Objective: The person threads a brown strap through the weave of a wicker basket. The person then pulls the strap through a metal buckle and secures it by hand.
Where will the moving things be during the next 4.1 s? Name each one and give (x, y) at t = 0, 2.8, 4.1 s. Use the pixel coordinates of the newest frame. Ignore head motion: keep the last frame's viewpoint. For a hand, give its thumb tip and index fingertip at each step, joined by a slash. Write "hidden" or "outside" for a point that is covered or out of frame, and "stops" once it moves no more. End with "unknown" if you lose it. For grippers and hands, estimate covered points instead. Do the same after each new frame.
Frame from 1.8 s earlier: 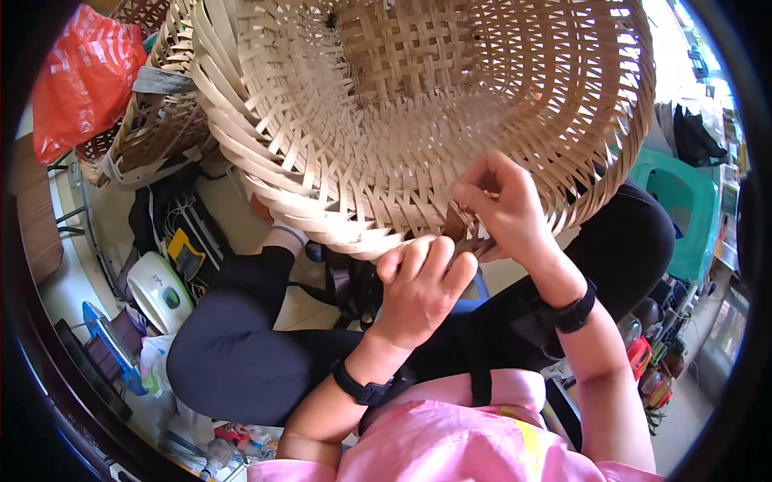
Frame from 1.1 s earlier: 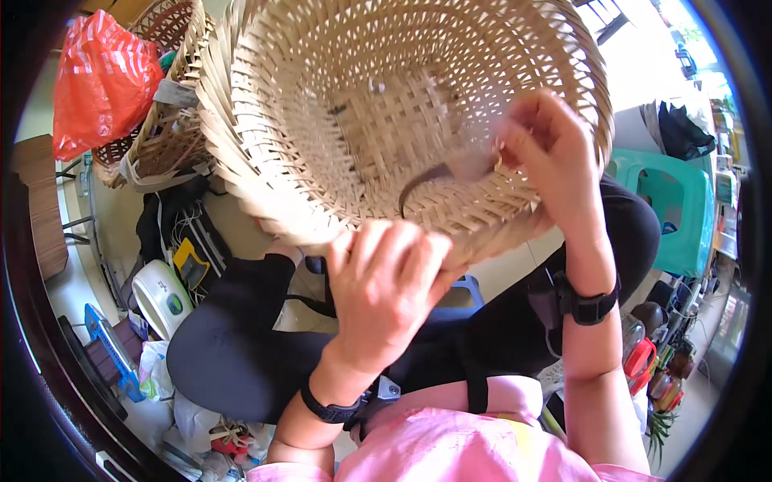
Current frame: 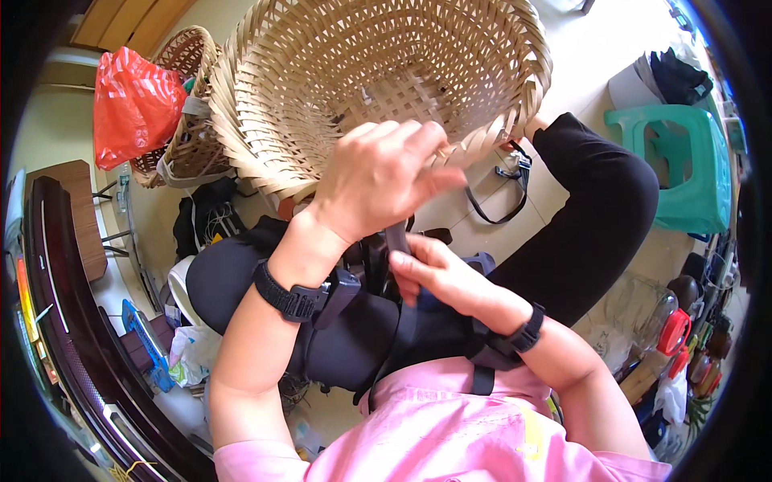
large wicker basket: (380, 84) (358, 43) (362, 46)
brown strap with buckle: (398, 241) (492, 40) (483, 38)
left hand: (452, 165)/(433, 136) outside outside

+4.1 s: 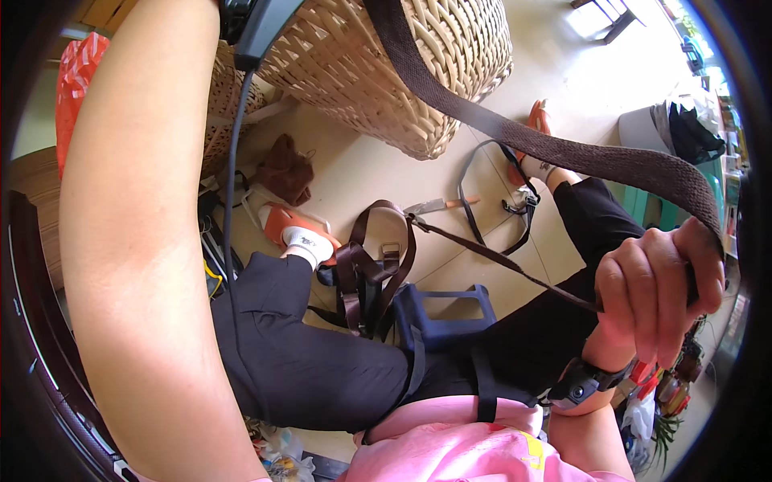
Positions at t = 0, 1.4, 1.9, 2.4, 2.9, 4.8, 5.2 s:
large wicker basket: (392, 58) (392, 64) (394, 63) (402, 65) (404, 65) hidden (487, 80)
brown strap with buckle: (615, 163) (536, 151) (393, 221) (394, 197) (394, 197) (412, 186) (412, 186)
brown strap with buckle: (365, 263) (365, 263) (365, 263) (365, 263) (365, 263) (369, 257) (501, 253)
right hand: (719, 272)/(705, 305) (616, 180)/(601, 186) (411, 326)/(412, 317) (413, 323)/(410, 313) (413, 317)/(412, 310) (385, 276)/(388, 265) (604, 313)/(589, 300)

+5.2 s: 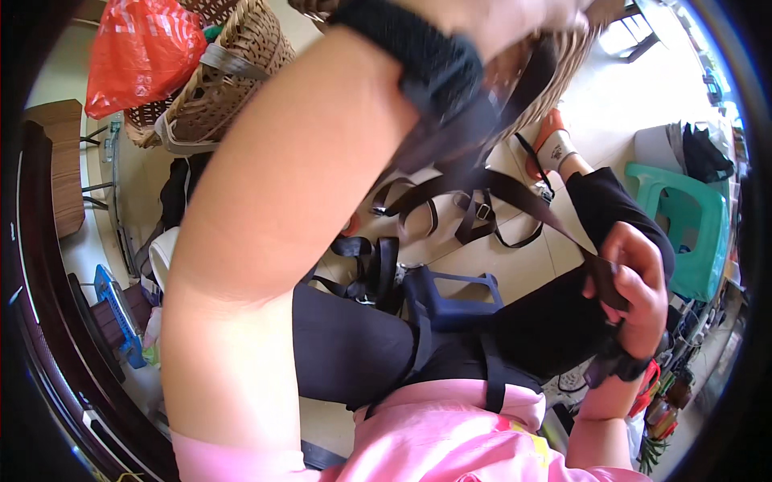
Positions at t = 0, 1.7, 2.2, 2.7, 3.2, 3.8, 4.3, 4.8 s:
large wicker basket: (519, 66) (491, 59) stops
brown strap with buckle: (531, 202) (558, 262) (507, 327) (388, 317) (416, 304) (456, 370) (393, 369) (279, 418)
left hand: (579, 25)/outside (398, 238)/(446, 251) (312, 355)/(323, 323) (128, 379)/(146, 359) (156, 339)/(158, 309) (119, 361)/(122, 346) (138, 369)/(146, 355) outside/(245, 480)

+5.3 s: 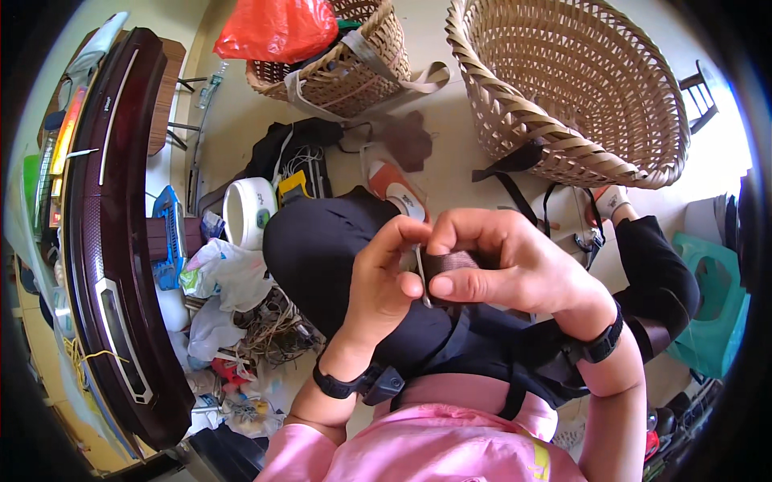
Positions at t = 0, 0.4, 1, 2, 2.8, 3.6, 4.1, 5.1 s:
large wicker basket: (564, 90) (564, 90) (564, 90) (564, 90) (564, 90) (564, 90) (564, 90) (581, 90)
brown strap with buckle: (452, 265) (449, 260) (442, 273) (394, 264) (555, 254) (610, 285) (609, 278) (591, 278)
left hand: (423, 291)/(429, 224) (449, 275)/(426, 241) (425, 271)/(445, 235) (164, 236)/(173, 201) (257, 156)/(267, 176) (595, 305)/(605, 250) (606, 293)/(599, 317) (638, 155)/(630, 155)
right hand: (430, 297)/(434, 273) (472, 267)/(472, 247) (462, 275)/(461, 264) (544, 326)/(549, 284) (710, 347)/(717, 330) (628, 306)/(634, 271) (639, 254)/(620, 253) (628, 195)/(629, 192)

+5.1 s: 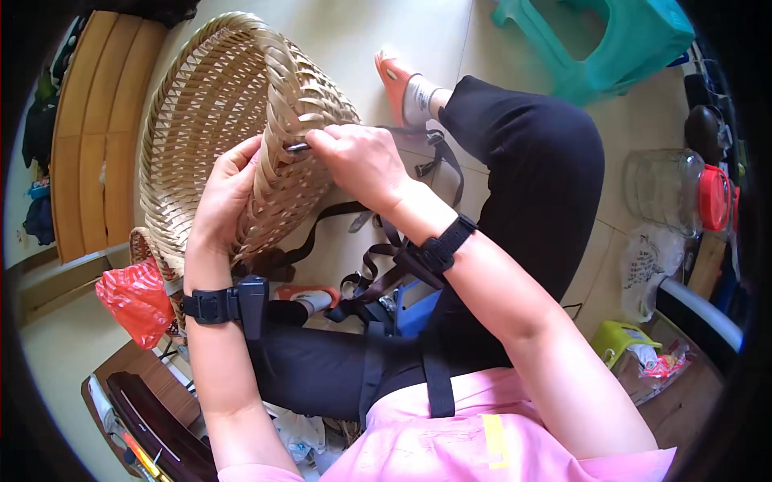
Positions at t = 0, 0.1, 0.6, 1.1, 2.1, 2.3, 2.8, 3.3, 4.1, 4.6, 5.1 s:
large wicker basket: (241, 139) (245, 142) (238, 158) (230, 156) (236, 156) (234, 152) (233, 145) (233, 159) (220, 152) (209, 154) (209, 154)
brown strap with buckle: (392, 247) (386, 251) (379, 241) (379, 243) (375, 257) (375, 261) (391, 271) (376, 254) (385, 244) (367, 246) (359, 249)
left hand: (269, 145)/(284, 136) (269, 147)/(284, 138) (232, 169)/(252, 151) (292, 207)/(286, 156) (263, 159)/(280, 145) (264, 158)/(281, 144) (261, 158)/(278, 150) (173, 192)/(185, 172) (223, 216)/(194, 195) (197, 251)/(197, 257) (161, 187)/(164, 173)
right hand: (328, 152)/(323, 151) (329, 155)/(327, 153) (301, 149)/(321, 138) (318, 156)/(344, 154) (322, 167)/(324, 167) (322, 167)/(320, 166) (307, 166)/(306, 167) (320, 159)/(320, 159) (289, 142)/(308, 139) (282, 145)/(305, 141) (286, 156)/(301, 140)

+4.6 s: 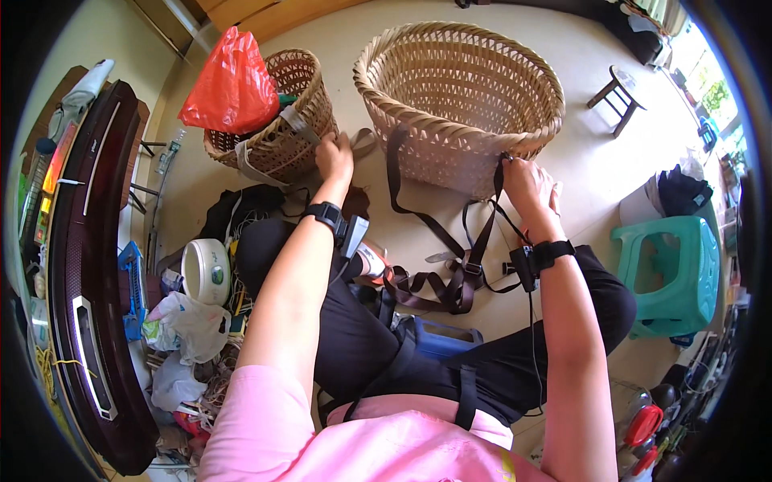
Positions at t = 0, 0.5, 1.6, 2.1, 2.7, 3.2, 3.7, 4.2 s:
large wicker basket: (458, 108) (458, 108) (464, 101) (464, 102) (462, 103) (462, 105) (461, 107) (458, 136)
brown strap with buckle: (468, 268) (470, 263) (490, 234) (483, 245) (491, 231) (488, 234) (487, 233) (468, 214)
left hand: (349, 127)/(332, 128) (471, 86)/(468, 81) (490, 163)/(478, 169) (486, 170)/(474, 180) (486, 173)/(473, 185) (481, 172)/(472, 185) (482, 176)/(476, 188) (462, 195)/(459, 199)
right hand: (506, 164)/(511, 177) (504, 172)/(515, 176) (493, 190)/(492, 181) (486, 188)/(494, 191) (497, 192)/(542, 156) (495, 187)/(503, 161) (497, 189)/(504, 168) (488, 239)/(493, 220)

